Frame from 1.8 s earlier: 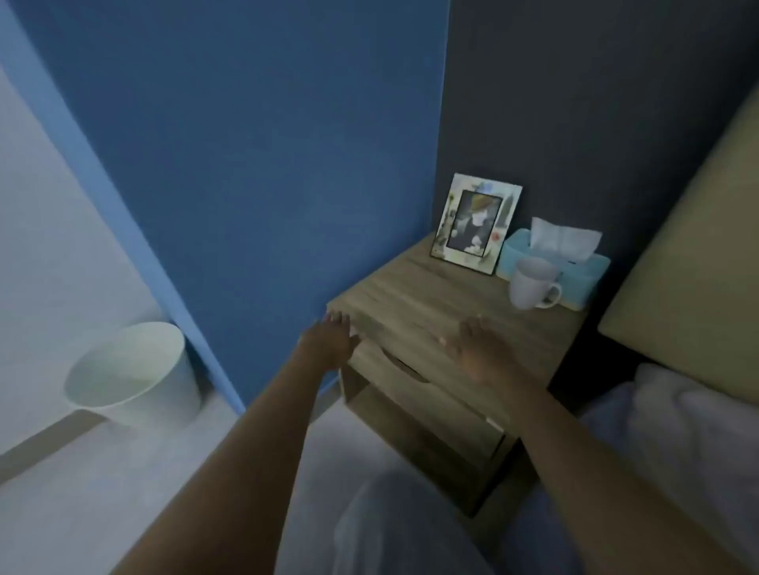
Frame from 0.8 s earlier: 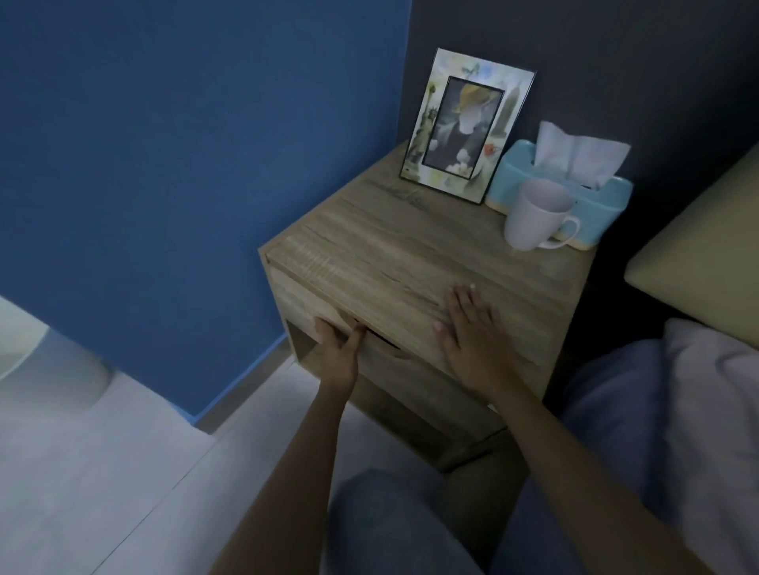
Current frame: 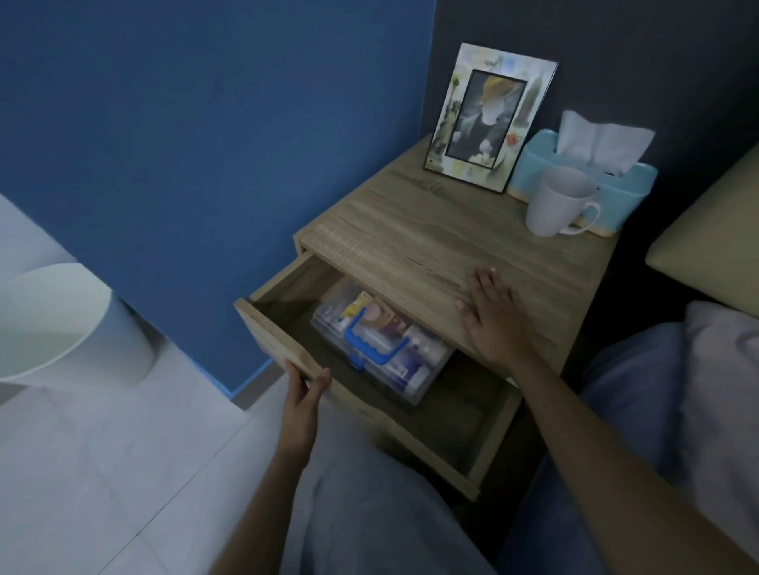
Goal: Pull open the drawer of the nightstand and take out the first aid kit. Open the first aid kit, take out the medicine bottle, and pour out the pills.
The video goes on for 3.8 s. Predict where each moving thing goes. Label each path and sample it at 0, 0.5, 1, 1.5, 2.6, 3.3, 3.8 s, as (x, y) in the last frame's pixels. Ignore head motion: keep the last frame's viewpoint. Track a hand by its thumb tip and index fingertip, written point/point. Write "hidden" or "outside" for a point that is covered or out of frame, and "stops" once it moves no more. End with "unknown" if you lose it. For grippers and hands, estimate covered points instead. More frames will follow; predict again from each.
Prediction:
clear first aid kit with blue handle: (382, 340) (382, 340) (382, 340) (378, 350) (370, 260) (425, 195) (425, 196)
left hand: (327, 370)/(303, 347) (314, 382)/(289, 356) (274, 343)/(243, 324) (339, 298)/(332, 311) (297, 180)/(287, 215) (379, 165)/(363, 193) (417, 202)/(430, 227)
right hand: (461, 299)/(473, 270) (463, 299)/(473, 270) (452, 337)/(460, 310) (417, 359)/(423, 369) (451, 243)/(427, 262) (474, 162)/(469, 185) (476, 162)/(471, 189)

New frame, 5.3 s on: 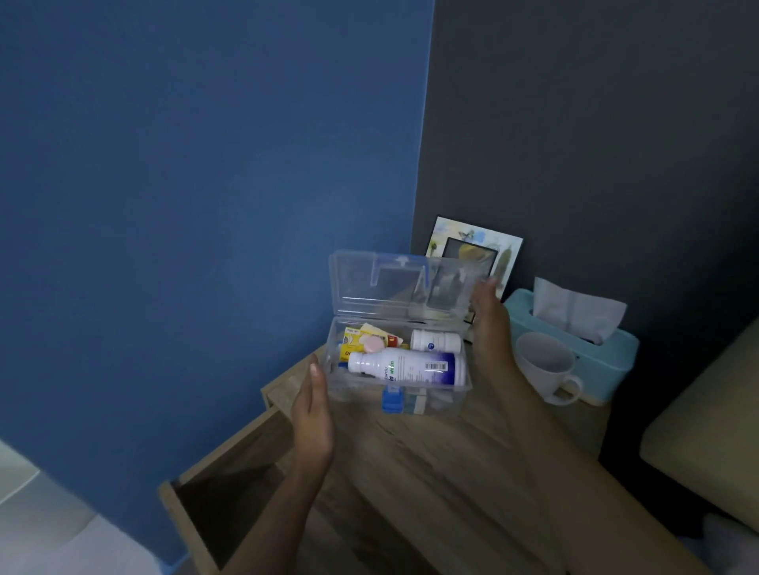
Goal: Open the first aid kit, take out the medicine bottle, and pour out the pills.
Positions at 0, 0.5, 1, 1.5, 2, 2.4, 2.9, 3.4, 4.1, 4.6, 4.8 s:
small pink and clear pill container: (374, 344) (374, 344) (374, 344) (390, 355) (407, 366) (444, 478) (447, 483) (449, 491) (456, 494) stops
left hand: (313, 365)/(315, 350) (318, 365)/(314, 348) (356, 326)/(346, 310) (373, 333)/(365, 333) (404, 365)/(408, 350) (439, 476)/(453, 463) (442, 484)/(452, 482) (438, 484)/(449, 494) (449, 487)/(450, 456) (455, 497)/(451, 451) (456, 498)/(460, 470)
right hand: (486, 277)/(470, 280) (455, 297)/(453, 292) (461, 345)/(463, 329) (471, 362)/(442, 358) (461, 394)/(449, 371) (456, 484)/(446, 458) (456, 492)/(437, 477) (452, 503)/(440, 481) (464, 502)/(444, 483) (465, 498)/(448, 479) (467, 498)/(451, 475)

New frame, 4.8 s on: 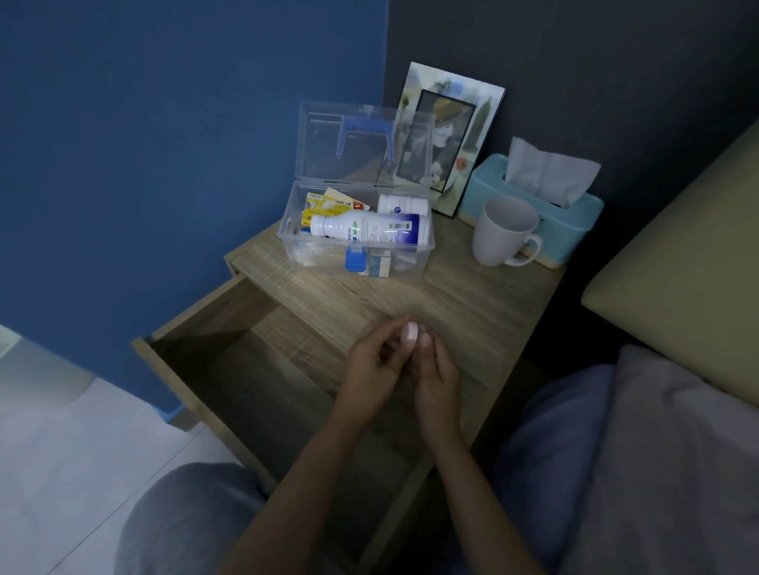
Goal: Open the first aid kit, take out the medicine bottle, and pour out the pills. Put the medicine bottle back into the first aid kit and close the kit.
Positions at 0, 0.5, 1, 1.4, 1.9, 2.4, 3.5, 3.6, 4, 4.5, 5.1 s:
white mug: (505, 231) (505, 231) (505, 231) (505, 231) (505, 231) (504, 231) (492, 291) (493, 292) (492, 291) (499, 291) (499, 291)
left hand: (411, 337)/(417, 314) (398, 329)/(404, 315) (411, 352)/(403, 320) (413, 345)/(412, 317) (417, 350)/(403, 299) (412, 352)/(391, 306) (412, 352)/(391, 305) (412, 352)/(391, 305) (412, 352)/(391, 299) (309, 220)/(273, 206) (260, 190)/(275, 204)
right hand: (422, 337)/(408, 320) (421, 335)/(423, 318) (420, 354)/(429, 333) (428, 349)/(431, 327) (432, 339)/(448, 307) (548, 229)/(531, 241) (537, 293)/(515, 305) (536, 297)/(517, 307) (548, 294)/(525, 303) (434, 132)/(434, 144) (462, 135)/(440, 151)

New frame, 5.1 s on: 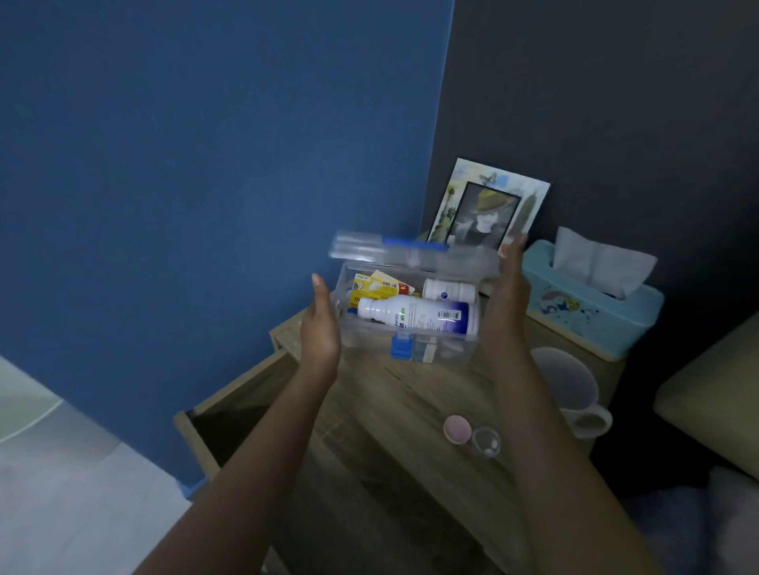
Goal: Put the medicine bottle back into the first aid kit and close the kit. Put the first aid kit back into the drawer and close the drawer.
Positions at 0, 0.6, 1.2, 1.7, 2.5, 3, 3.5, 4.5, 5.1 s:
clear first aid kit with blue handle: (407, 309) (406, 308) (406, 308) (407, 307) (411, 305) (403, 315) (328, 403) (309, 455) (315, 462)
left hand: (316, 276)/(325, 285) (362, 287)/(355, 294) (392, 337)/(393, 354) (403, 319)/(410, 346) (382, 270)/(380, 303) (361, 279)/(354, 294) (271, 337)/(265, 350) (270, 402)/(273, 407) (285, 406)/(280, 395)
right hand: (516, 233)/(490, 242) (459, 296)/(470, 289) (459, 300)/(474, 289) (460, 300)/(470, 289) (462, 290)/(477, 290) (465, 290)/(451, 306) (417, 395)/(405, 398) (345, 491)/(373, 483) (355, 490)/(373, 489)

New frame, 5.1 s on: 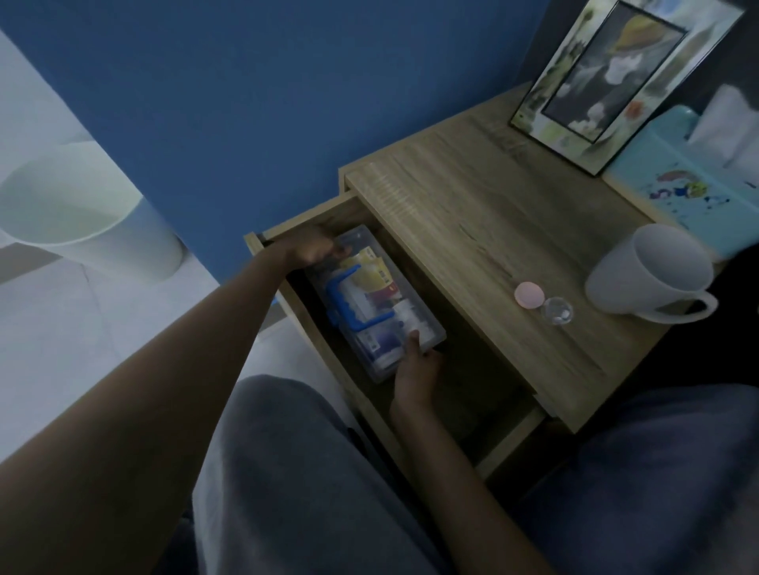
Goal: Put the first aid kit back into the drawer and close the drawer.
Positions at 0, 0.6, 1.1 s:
wooden nightstand drawer: (385, 356) (394, 362) (405, 337)
left hand: (349, 249)/(341, 241) (303, 237)/(280, 251) (327, 198)/(328, 217)
right hand: (413, 332)/(425, 336) (435, 240)/(449, 226) (444, 243)/(450, 227)

